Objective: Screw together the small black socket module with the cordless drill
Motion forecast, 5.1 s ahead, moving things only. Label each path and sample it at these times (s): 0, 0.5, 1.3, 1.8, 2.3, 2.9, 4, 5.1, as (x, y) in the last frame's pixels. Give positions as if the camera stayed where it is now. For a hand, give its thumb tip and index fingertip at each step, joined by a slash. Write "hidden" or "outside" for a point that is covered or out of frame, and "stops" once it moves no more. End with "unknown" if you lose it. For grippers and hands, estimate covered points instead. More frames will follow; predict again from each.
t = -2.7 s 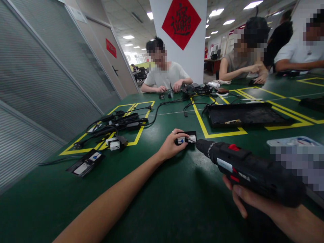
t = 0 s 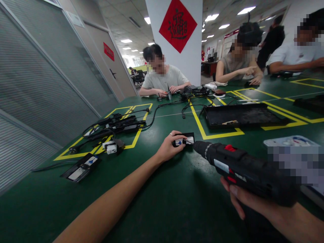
right hand: (221, 180)/(224, 187) (223, 183)/(226, 193) (224, 192)/(219, 193) (225, 193)/(220, 192) (227, 192)/(222, 192) (229, 193)/(224, 194) (229, 191)/(222, 191) (226, 192)/(223, 194)

